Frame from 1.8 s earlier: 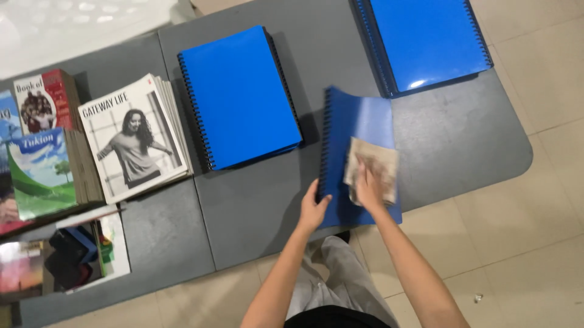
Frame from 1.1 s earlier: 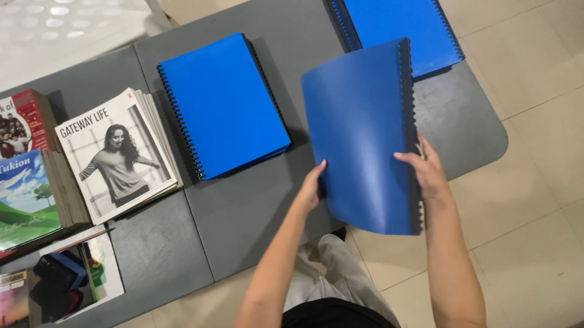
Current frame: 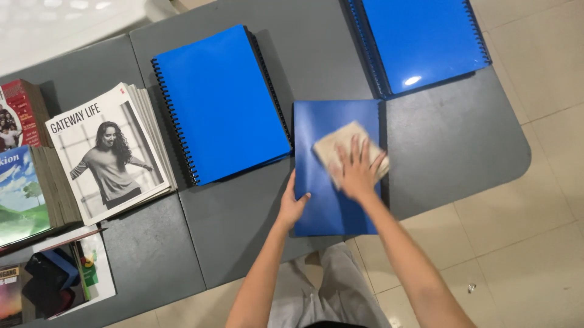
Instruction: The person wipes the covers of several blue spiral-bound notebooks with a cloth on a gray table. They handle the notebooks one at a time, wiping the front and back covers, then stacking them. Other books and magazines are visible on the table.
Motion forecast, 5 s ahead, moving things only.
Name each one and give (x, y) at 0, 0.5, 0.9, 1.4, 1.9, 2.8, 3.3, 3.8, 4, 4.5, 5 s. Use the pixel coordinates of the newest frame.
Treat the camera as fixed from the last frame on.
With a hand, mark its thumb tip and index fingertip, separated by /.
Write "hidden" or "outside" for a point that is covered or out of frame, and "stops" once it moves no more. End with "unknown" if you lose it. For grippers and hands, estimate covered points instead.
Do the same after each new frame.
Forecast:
beige cloth: (349, 155) (324, 154) (339, 172) (385, 177) (411, 146) (402, 166) (353, 147) (231, 139) (228, 127) hidden hidden
matte blue spiral notebook: (339, 168) (339, 166) (338, 165) (340, 167) (349, 172) (337, 177) (283, 165) (221, 122) (207, 107) (249, 122) (280, 130)
left hand: (309, 195)/(296, 168) (308, 193)/(294, 167) (302, 186)/(294, 167) (304, 188)/(298, 167) (307, 194)/(301, 172) (300, 207)/(278, 184) (258, 214)/(234, 184) (224, 171)/(200, 146) (211, 162)/(192, 134) (204, 165)/(210, 139) (235, 158)/(208, 115)
right hand: (333, 166)/(339, 144) (312, 172)/(304, 152) (320, 187)/(319, 167) (372, 192)/(379, 171) (414, 149)/(426, 132) (387, 186)/(402, 150) (340, 169)/(350, 132) (237, 150)/(240, 121) (233, 142)/(237, 113) (294, 108)/(311, 85) (271, 118)/(283, 98)

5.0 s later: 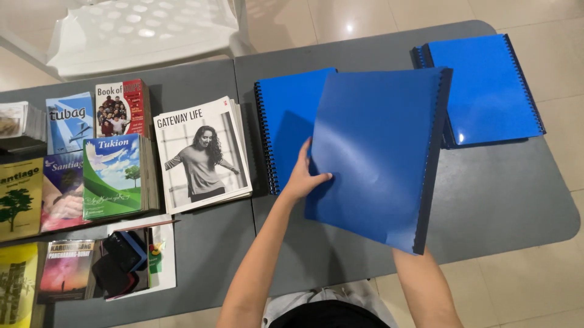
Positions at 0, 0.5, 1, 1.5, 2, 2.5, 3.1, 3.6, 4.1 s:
beige cloth: hidden hidden (347, 136) (370, 121) (388, 141) (373, 132) (360, 124) (371, 117) (427, 155)
matte blue spiral notebook: (379, 157) (356, 147) (312, 138) (336, 125) (326, 146) (313, 137) (312, 129) (313, 126) (317, 128)
left hand: (331, 176)/(310, 137) (332, 152)/(326, 135) (323, 145)/(328, 129) (324, 152)/(300, 125) (293, 166)/(291, 152) (285, 150)/(284, 138) (283, 135)/(273, 119) (285, 135)/(265, 117) (363, 127)/(366, 113)
right hand: (376, 146)/(382, 130) (359, 150)/(360, 136) (333, 149)/(355, 134) (370, 140)/(366, 125) (377, 163)/(374, 146) (360, 145)/(374, 127) (353, 134)/(366, 120) (364, 126)/(378, 115) (430, 157)/(423, 156)

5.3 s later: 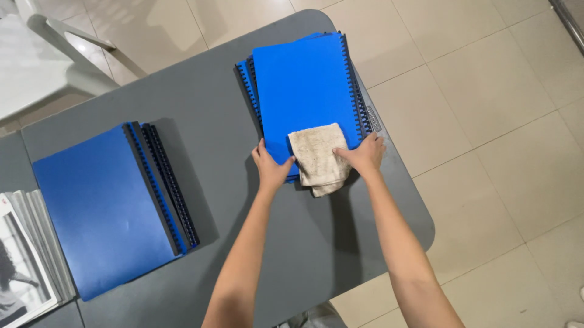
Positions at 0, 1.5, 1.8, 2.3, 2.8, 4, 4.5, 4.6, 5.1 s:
beige cloth: (319, 159) (255, 306) (258, 271) (245, 185) (232, 217) (226, 267) (305, 254) (314, 248) (253, 243)
glossy bright blue spiral notebook: (306, 102) (228, 268) (229, 263) (236, 252) (240, 243) (251, 245) (244, 263) (244, 267) (262, 272)
left hand: (292, 157)/(261, 139) (215, 282)/(192, 255) (218, 279)/(195, 255) (220, 279)/(196, 254) (226, 271)/(198, 247) (219, 269)/(210, 248) (224, 285)/(207, 259) (223, 289)/(208, 260) (242, 304)/(231, 269)
right hand: (335, 151)/(372, 137) outside/(244, 303) (243, 284)/(245, 257) (230, 201)/(231, 177) (221, 236)/(213, 213) (215, 281)/(212, 259) (288, 253)/(303, 235) (304, 247)/(319, 231) (243, 248)/(264, 231)

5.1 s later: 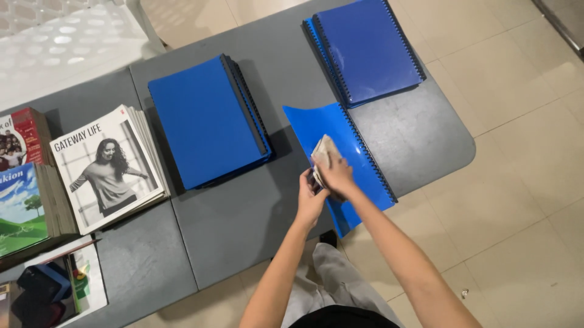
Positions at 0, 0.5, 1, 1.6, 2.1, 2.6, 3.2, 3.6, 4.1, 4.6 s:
beige cloth: (325, 157) (332, 142) (382, 139) (346, 156) (337, 127) (330, 182) (336, 194) (380, 170) (384, 166) (385, 168)
glossy bright blue spiral notebook: (343, 164) (350, 164) (337, 163) (332, 168) (332, 165) (329, 161) (329, 164) (329, 175) (332, 179) (264, 178)
left hand: (329, 191)/(315, 168) (311, 179)/(326, 169) (296, 184)/(297, 180) (299, 184)/(288, 178) (298, 183)/(286, 177) (296, 180)/(287, 176) (294, 178)/(288, 174) (309, 184)/(301, 182) (324, 189)/(315, 173) (250, 201)/(239, 184)
right hand: (319, 159)/(333, 148) (337, 162)/(341, 144) (366, 149)/(379, 130) (339, 178)/(354, 151) (320, 132)/(326, 113) (325, 195)/(318, 173) (320, 217)/(322, 190) (366, 174)/(374, 159) (369, 178)/(378, 162) (312, 173)/(310, 152)

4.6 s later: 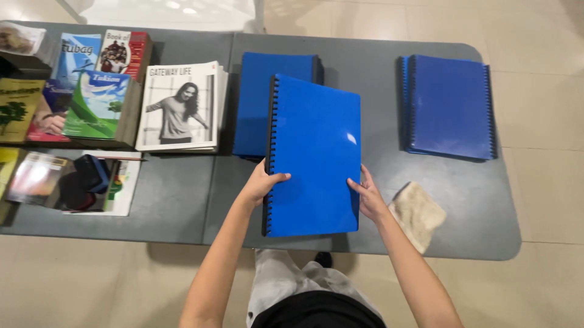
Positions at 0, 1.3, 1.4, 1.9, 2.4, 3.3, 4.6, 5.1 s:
beige cloth: (417, 215) (417, 215) (417, 215) (417, 215) (387, 203) (415, 146) (367, 187) (326, 200)
glossy bright blue spiral notebook: (313, 158) (267, 85) (268, 86) (273, 83) stops
navy textured spiral notebook: (449, 107) (449, 107) (449, 107) (449, 107) (449, 107) (402, 114) (354, 151) (345, 184)
left hand: (288, 175)/(284, 158) (244, 101)/(233, 94) (245, 102)/(233, 96) (287, 106)/(282, 89) (376, 132)/(374, 123) (386, 141)/(371, 130) (324, 178)/(320, 162) (301, 197)/(291, 186)
right hand: (350, 180)/(355, 163) (303, 112)/(320, 106) (303, 113)/(321, 107) (344, 128)/(354, 120) (400, 179)/(406, 167) (407, 138)/(421, 126) (364, 182)/(367, 175) (307, 196)/(319, 177)

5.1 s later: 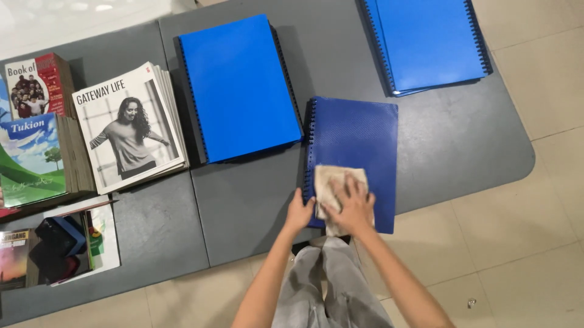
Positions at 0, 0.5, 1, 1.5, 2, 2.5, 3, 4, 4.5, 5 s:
beige cloth: (341, 194) (335, 126) (342, 146) (372, 112) (377, 191) (333, 180) (346, 184) (407, 192) (359, 197) (362, 121)
navy textured spiral notebook: (351, 164) (358, 156) (354, 152) (358, 151) (354, 156) (359, 170) (367, 175) (357, 173) (352, 168) (349, 160)
left hand: (313, 198)/(298, 188) (321, 196)/(307, 184) (315, 193)/(300, 183) (318, 190)/(302, 178) (320, 193)/(305, 183) (336, 209)/(317, 186) (351, 218)/(349, 195) (319, 194)/(312, 183) (321, 185)/(301, 164) (322, 185)/(302, 159)
right hand: (324, 204)/(330, 179) (323, 126)/(330, 105) (326, 154)/(326, 131) (355, 116)/(365, 94) (364, 194)/(366, 170) (342, 166)/(338, 161) (339, 178)/(346, 164) (409, 171)/(410, 168) (341, 207)/(348, 181) (344, 123)/(357, 106)

